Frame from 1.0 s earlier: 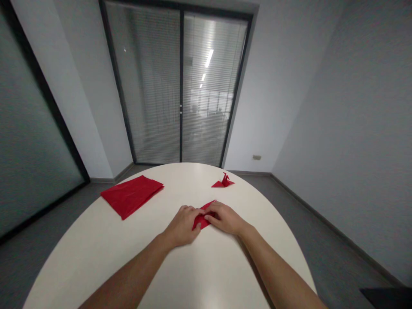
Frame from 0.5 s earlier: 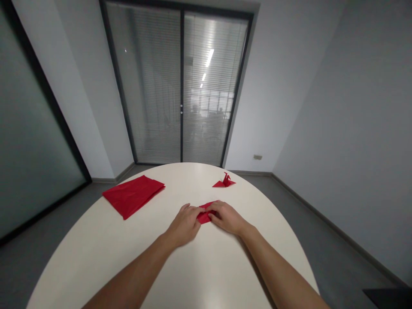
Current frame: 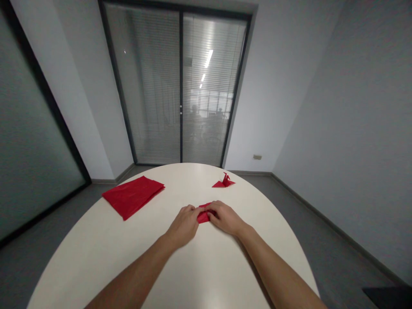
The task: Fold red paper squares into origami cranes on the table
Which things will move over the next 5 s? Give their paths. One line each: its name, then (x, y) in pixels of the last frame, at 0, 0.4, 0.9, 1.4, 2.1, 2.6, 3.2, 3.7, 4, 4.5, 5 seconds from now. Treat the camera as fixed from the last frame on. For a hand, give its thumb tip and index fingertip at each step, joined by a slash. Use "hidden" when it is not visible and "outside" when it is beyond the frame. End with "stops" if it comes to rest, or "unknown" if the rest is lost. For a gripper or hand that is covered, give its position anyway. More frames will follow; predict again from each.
partly folded red origami paper: (203, 215) (203, 213) (204, 212) (204, 210) stops
left hand: (194, 219)/(205, 210) (195, 219)/(206, 213) (195, 217)/(203, 213) (196, 215)/(200, 213) (190, 213)/(193, 216) (205, 219)/(209, 213) (204, 226)/(204, 210) (204, 228)/(204, 209) (204, 227)/(205, 209) (198, 222)/(193, 206) (201, 225)/(204, 209)
right hand: (210, 215)/(202, 212) (210, 216)/(204, 212) (210, 214)/(202, 207) (207, 210)/(203, 209) (208, 211)/(204, 209) (210, 209)/(205, 208) (211, 209)/(203, 206) (210, 214)/(204, 205) (205, 223)/(202, 205) (204, 221)/(203, 204) (206, 218)/(205, 204)

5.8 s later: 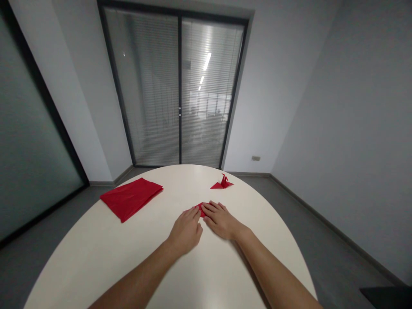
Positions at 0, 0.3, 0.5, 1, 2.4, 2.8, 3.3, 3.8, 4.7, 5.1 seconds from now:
partly folded red origami paper: (202, 210) (203, 215) (203, 214) (203, 215) (202, 218) (201, 218) (202, 218) (202, 222) (200, 210) (200, 204)
left hand: (198, 224)/(202, 211) (198, 220)/(203, 217) (198, 220)/(204, 215) (195, 219)/(199, 219) (195, 218)/(197, 220) (192, 219)/(197, 224) (196, 219)/(199, 219) (196, 216)/(199, 218) (195, 208)/(192, 207) (193, 203)/(190, 202)
right hand: (205, 217)/(200, 207) (207, 214)/(201, 210) (208, 214)/(201, 208) (209, 214)/(203, 213) (209, 220)/(202, 220) (208, 221)/(204, 223) (209, 218)/(203, 220) (207, 218)/(200, 216) (208, 213)/(202, 201) (204, 211)/(214, 187)

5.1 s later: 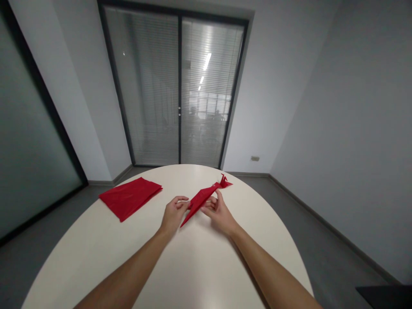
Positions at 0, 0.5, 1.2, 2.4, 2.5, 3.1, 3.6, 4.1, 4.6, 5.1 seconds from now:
partly folded red origami paper: (199, 202) (198, 208) (199, 210) (199, 213) (200, 211) stops
left hand: (191, 200)/(188, 200) (193, 201)/(196, 203) (196, 205)/(197, 207) (190, 212)/(195, 211) (191, 213)/(197, 212) (196, 220)/(198, 221) (193, 215)/(194, 218) (190, 215)/(192, 217) (186, 211)/(186, 215) (186, 212)/(190, 214)
right hand: (202, 208)/(212, 185) (203, 206)/(207, 194) (203, 211)/(205, 195) (205, 223)/(202, 221) (207, 221)/(204, 223) (207, 219)/(203, 221) (208, 213)/(204, 214) (211, 216)/(203, 219) (212, 214)/(206, 215) (209, 216)/(201, 217)

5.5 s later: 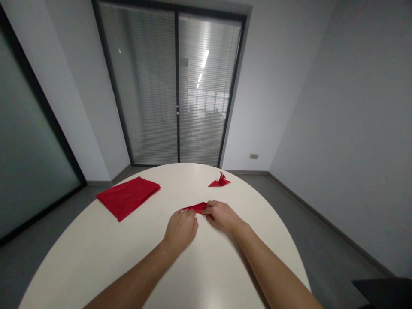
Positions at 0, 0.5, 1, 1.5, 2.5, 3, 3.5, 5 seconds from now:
left hand: (194, 217)/(195, 219) (194, 215)/(191, 222) (191, 214)/(194, 210) (191, 214)/(194, 214) stops
right hand: (208, 215)/(201, 216) (206, 207)/(199, 200) (209, 211)/(200, 211) (204, 212)/(200, 214) (209, 211)/(204, 211) (203, 213)/(201, 213) (205, 214)/(201, 216) (210, 212)/(206, 213)

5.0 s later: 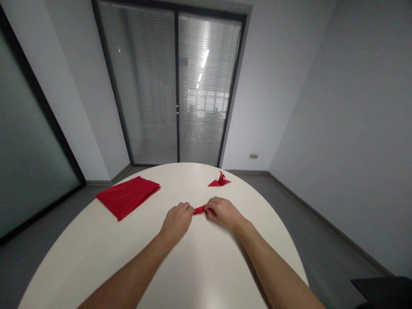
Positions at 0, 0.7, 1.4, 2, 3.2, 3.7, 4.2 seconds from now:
partly folded red origami paper: (200, 209) (199, 207) (194, 192) (196, 197) (195, 201) (190, 200) (188, 198)
left hand: (191, 213)/(192, 215) (195, 212)/(196, 211) (185, 199)/(186, 198) (196, 204)/(192, 199) (197, 203)/(192, 200) (192, 202)/(184, 202) (189, 200)/(183, 207)
right hand: (210, 211)/(206, 212) (203, 210)/(201, 210) (207, 197)/(214, 184) (197, 203)/(200, 202) (196, 208)/(202, 200) (195, 214)/(200, 203) (195, 218)/(199, 208)

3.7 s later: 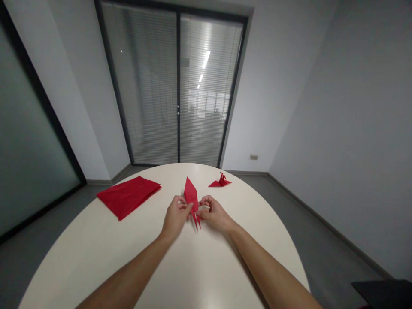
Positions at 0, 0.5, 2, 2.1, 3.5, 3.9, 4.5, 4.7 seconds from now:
partly folded red origami paper: (192, 200) (190, 198) (196, 213) (196, 213) (199, 212) (201, 218) stops
left hand: (193, 202)/(185, 203) (190, 201)/(184, 207) (196, 216)/(198, 213) (197, 218)/(199, 213) (197, 219)/(198, 215) (193, 222)/(201, 215) (194, 222)/(201, 216) (195, 219)/(201, 216)
right hand: (196, 214)/(202, 204) (196, 219)/(200, 208) (205, 213)/(197, 205) (202, 214)/(194, 208) (206, 219)/(206, 222) (212, 218)/(198, 213) (212, 222)/(199, 219) (211, 222)/(199, 219)

